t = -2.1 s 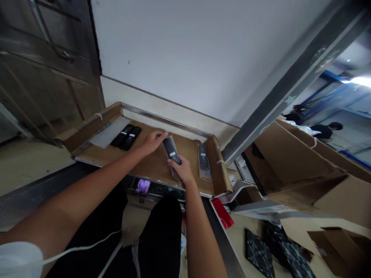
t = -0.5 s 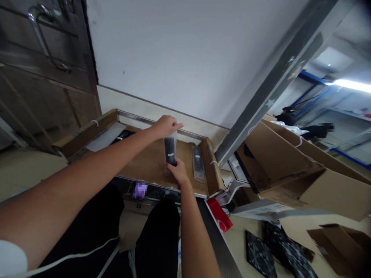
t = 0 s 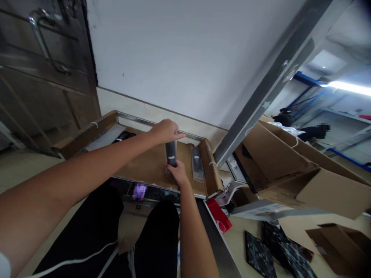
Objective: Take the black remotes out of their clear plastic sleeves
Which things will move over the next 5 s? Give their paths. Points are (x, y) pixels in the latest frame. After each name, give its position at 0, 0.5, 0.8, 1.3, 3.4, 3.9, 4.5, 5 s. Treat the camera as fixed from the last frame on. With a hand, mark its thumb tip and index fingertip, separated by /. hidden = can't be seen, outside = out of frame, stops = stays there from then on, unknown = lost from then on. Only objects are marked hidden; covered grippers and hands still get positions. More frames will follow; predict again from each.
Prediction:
black remote with white label: (172, 158) (170, 157) (173, 154) (172, 154) (174, 154) (147, 146) (140, 146) (136, 146)
clear plastic sleeve: (171, 153) (167, 132) (127, 125) hidden (105, 139) stops
left hand: (186, 137)/(173, 137) (183, 102)/(167, 109) (144, 93)/(125, 96) unknown
right hand: (166, 165)/(168, 165) (167, 166)/(167, 163) (170, 164)/(171, 163) (169, 163)/(172, 163) (170, 159)/(172, 158) (144, 150)/(150, 143) (137, 157)/(144, 148) (134, 159)/(138, 150)

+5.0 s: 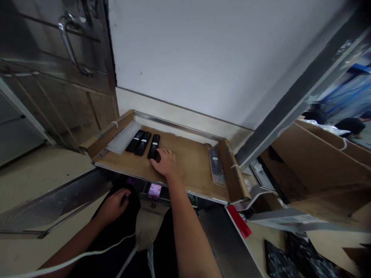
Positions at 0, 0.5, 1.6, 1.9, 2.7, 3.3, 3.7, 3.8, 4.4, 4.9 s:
black remote with white label: (216, 162) (216, 162) (206, 163) (203, 163) (201, 163) (189, 161) stops
clear plastic sleeve: (217, 165) (217, 165) (207, 164) (204, 165) (202, 165) (190, 162) stops
left hand: (127, 198)/(130, 196) (127, 199)/(131, 197) (127, 200)/(131, 199) (128, 200)/(131, 199) (112, 224)/(116, 220) (141, 191)/(144, 187) (179, 152)/(174, 161) (176, 150)/(173, 160) (173, 147)/(171, 157) (173, 148)/(172, 156)
right hand: (152, 160)/(156, 150) (150, 156)/(156, 145) (204, 165)/(209, 163) (201, 164)/(207, 163) (198, 166)/(203, 164) (188, 165)/(192, 162) stops

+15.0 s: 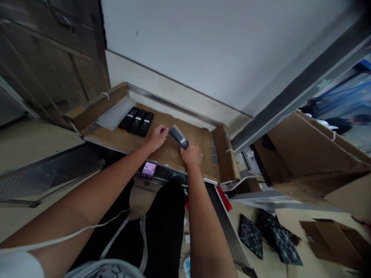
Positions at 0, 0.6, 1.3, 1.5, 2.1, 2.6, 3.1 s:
black remote with white label: (184, 142) (184, 142) (184, 143) (183, 142) (184, 143) (188, 141) (191, 140)
clear plastic sleeve: (184, 143) (184, 143) (184, 143) (184, 143) (185, 144) (190, 138) (188, 133)
left hand: (168, 129)/(167, 133) (168, 130)/(167, 133) (168, 129)/(167, 133) (167, 129)/(167, 134) (170, 129)/(167, 136) (193, 116)/(189, 121) (187, 107)/(180, 118)
right hand: (183, 146)/(186, 144) (183, 146)/(186, 144) (183, 146)/(187, 144) (183, 146)/(187, 144) (185, 148)/(188, 145) (185, 145)/(188, 143) (193, 149)/(193, 142)

